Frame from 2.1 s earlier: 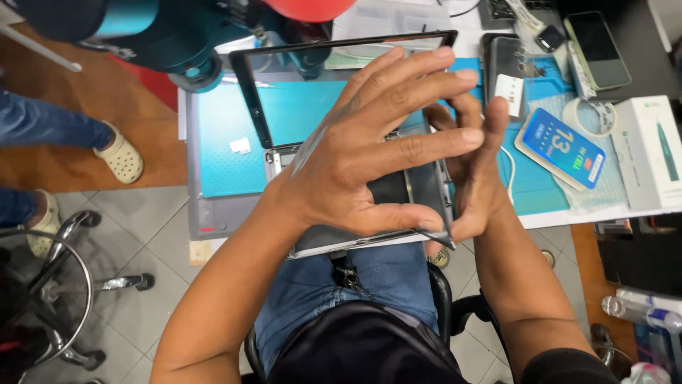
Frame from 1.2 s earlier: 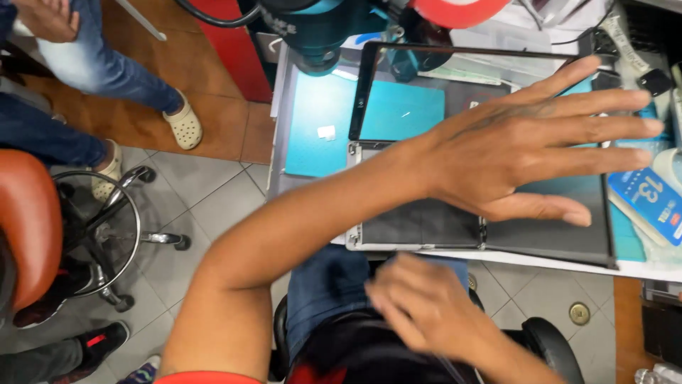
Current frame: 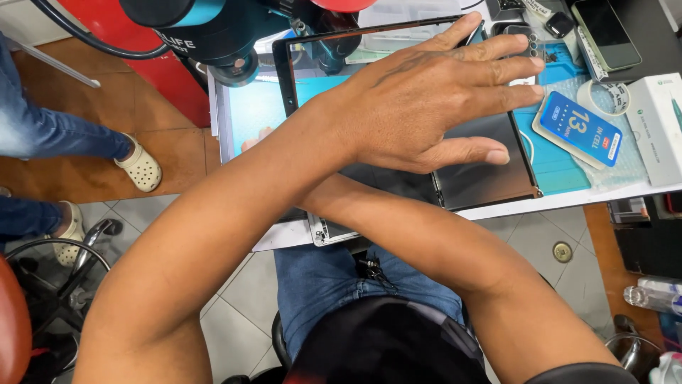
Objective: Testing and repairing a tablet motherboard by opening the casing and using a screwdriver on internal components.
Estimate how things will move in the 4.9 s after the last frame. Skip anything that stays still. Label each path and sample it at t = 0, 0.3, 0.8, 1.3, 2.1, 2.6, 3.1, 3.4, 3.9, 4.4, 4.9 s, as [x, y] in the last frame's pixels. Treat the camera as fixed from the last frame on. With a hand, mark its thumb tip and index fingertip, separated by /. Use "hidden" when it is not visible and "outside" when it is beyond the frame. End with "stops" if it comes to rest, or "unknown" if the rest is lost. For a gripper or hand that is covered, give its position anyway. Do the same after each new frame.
tablet LCD panel with silver metal back: [482, 144] [482, 142] [503, 137] [498, 144] [486, 134] [489, 132] [489, 127] [490, 126] [491, 131] [483, 137] [487, 139]
left hand: [504, 157]/[538, 97] [502, 140]/[536, 92] [524, 151]/[557, 86] [527, 151]/[562, 90] [508, 147]/[547, 83] [499, 150]/[542, 87] [497, 141]/[540, 81] [504, 128]/[534, 71] [497, 142]/[540, 69] [503, 137]/[527, 82] [514, 146]/[556, 75]
right hand: [252, 141]/[248, 131] [326, 193]/[324, 180] [394, 165]/[392, 180] [390, 162]/[395, 172] [346, 174]/[350, 185] [370, 177]/[370, 181] [377, 183]/[375, 182] [373, 183]/[369, 181] [331, 191]/[318, 184] [374, 184]/[367, 173] [352, 166]/[352, 171]

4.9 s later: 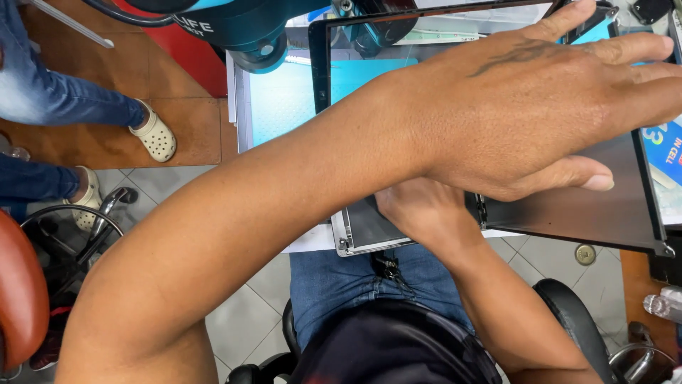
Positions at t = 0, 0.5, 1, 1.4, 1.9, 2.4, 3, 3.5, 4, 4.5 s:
tablet LCD panel with silver metal back: [570, 171] [569, 170] [570, 174] [583, 175] [581, 141] [580, 133] [578, 132] [583, 124] stops
small silver metal shield plate: hidden hidden hidden hidden [414, 172] [414, 172] [417, 170] [419, 158] hidden hidden
left hand: [603, 182]/outside [602, 185]/outside [588, 191]/[644, 124] [634, 165]/[653, 119] [423, 186]/[412, 164] [397, 250]/[397, 188] [413, 176]/[405, 159] [414, 162]/[401, 169] [405, 148]/[418, 167] [427, 127]/[436, 146]
right hand: [384, 169]/[383, 173] [386, 172]/[394, 168] [297, 287]/[305, 284] [651, 321]/outside outside/[653, 209] outside/[671, 201] outside/[659, 202] outside/[659, 202] stops

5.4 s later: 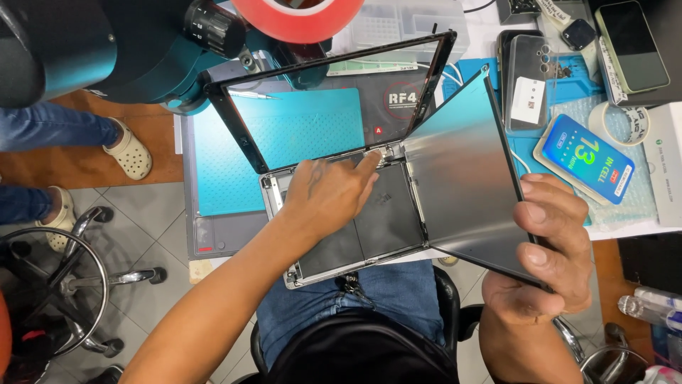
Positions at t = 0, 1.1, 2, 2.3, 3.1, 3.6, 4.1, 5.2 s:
tablet LCD panel with silver metal back: [466, 174] [465, 172] [464, 173] [465, 174] [464, 174] [464, 175] [473, 182] [511, 188]
left hand: [369, 176]/[371, 155] [370, 177]/[375, 153] [370, 177]/[376, 152] [369, 178]/[374, 150] [370, 177]/[369, 152] [370, 178]/[369, 148] [421, 192]/[426, 159] [443, 235]/[478, 166]
right hand: [552, 305]/[525, 251] [549, 306]/[525, 249] [550, 306]/[524, 253] [552, 306]/[523, 253] [550, 307]/[524, 254] [549, 307]/[523, 254] [548, 305]/[519, 251] [491, 183]/[496, 156]

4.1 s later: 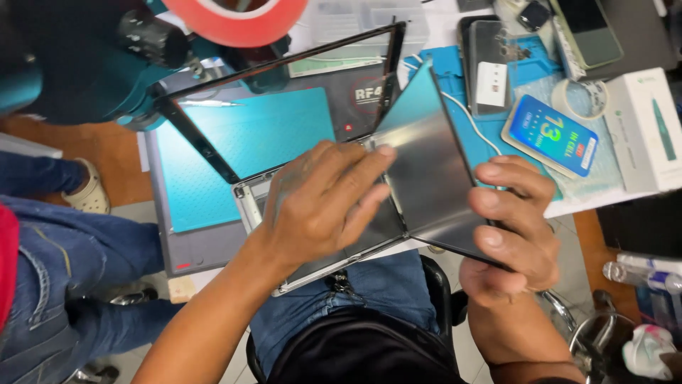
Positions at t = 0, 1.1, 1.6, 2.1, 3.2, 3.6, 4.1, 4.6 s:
tablet LCD panel with silver metal back: [432, 171] [461, 174] [465, 170] [461, 174] [443, 211] stops
silver and black precision screwdriver: hidden [457, 159] [499, 124] [500, 125] [597, 173] [596, 172] [595, 174] [601, 188]
left hand: [386, 186]/[386, 152] [400, 227]/[427, 155] [394, 230]/[423, 151] [401, 173]/[415, 158] [472, 179]/[483, 151] [472, 178]/[472, 168] [471, 170]/[463, 169] [470, 170]/[461, 170]
right hand: [513, 284]/[480, 235] [463, 168]/[465, 142] [493, 123]/[501, 120] [496, 123]/[501, 119] [595, 174]/outside [595, 174]/outside [592, 176]/outside [599, 191]/outside

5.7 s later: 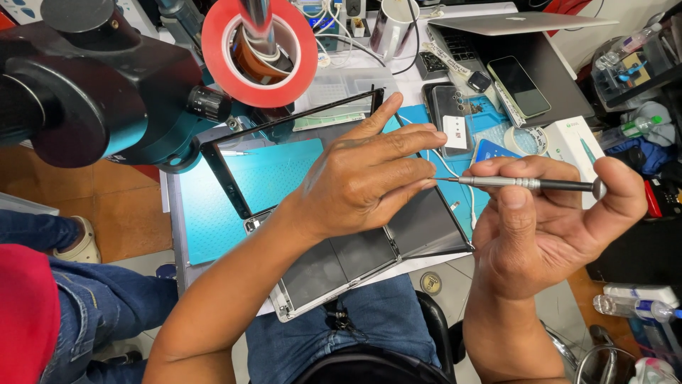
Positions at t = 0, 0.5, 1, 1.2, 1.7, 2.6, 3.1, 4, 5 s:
silver and black precision screwdriver: [519, 182] [525, 183] [390, 271] [388, 235] hidden hidden hidden hidden hidden
left hand: [431, 175]/[429, 174] [435, 180]/[431, 174] [420, 174]/[423, 178] [428, 167]/[422, 172] [417, 147]/[428, 173] [422, 145]/[427, 170] [431, 153]/[432, 168] [430, 153]/[435, 167] [433, 156]/[439, 162]
right hand: [518, 184]/[600, 166] [524, 183]/[613, 165] [392, 275]/[421, 272] [380, 226]/[383, 221] [375, 219]/[374, 216] [376, 212]/[375, 209] [385, 220]/[384, 217] [376, 218]/[376, 216] [367, 215]/[367, 213]

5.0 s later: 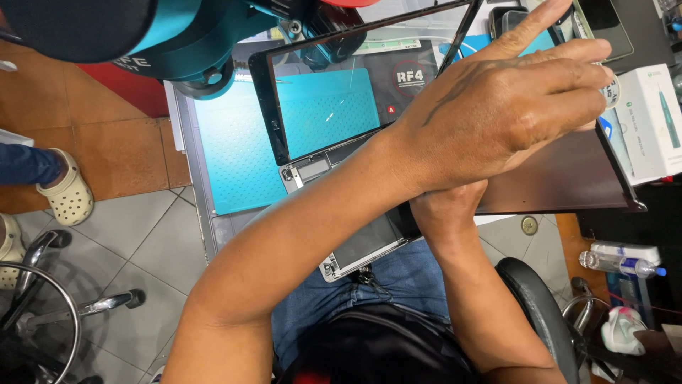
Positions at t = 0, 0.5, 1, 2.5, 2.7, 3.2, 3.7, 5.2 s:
tablet LCD panel with silver metal back: [549, 155] [550, 155] [553, 155] [561, 160] stops
silver and black precision screwdriver: hidden hidden [454, 197] outside outside outside outside outside
left hand: [580, 96]/[584, 106] [581, 94]/[585, 110] [583, 115]/[597, 110] [592, 122]/[615, 105] [592, 123]/[611, 108] [592, 128]/[611, 113] [593, 127]/[610, 113] [593, 124]/[611, 106]
right hand: [435, 168]/[432, 166] [431, 166]/[427, 164] [448, 186]/[443, 183] outside outside outside outside outside

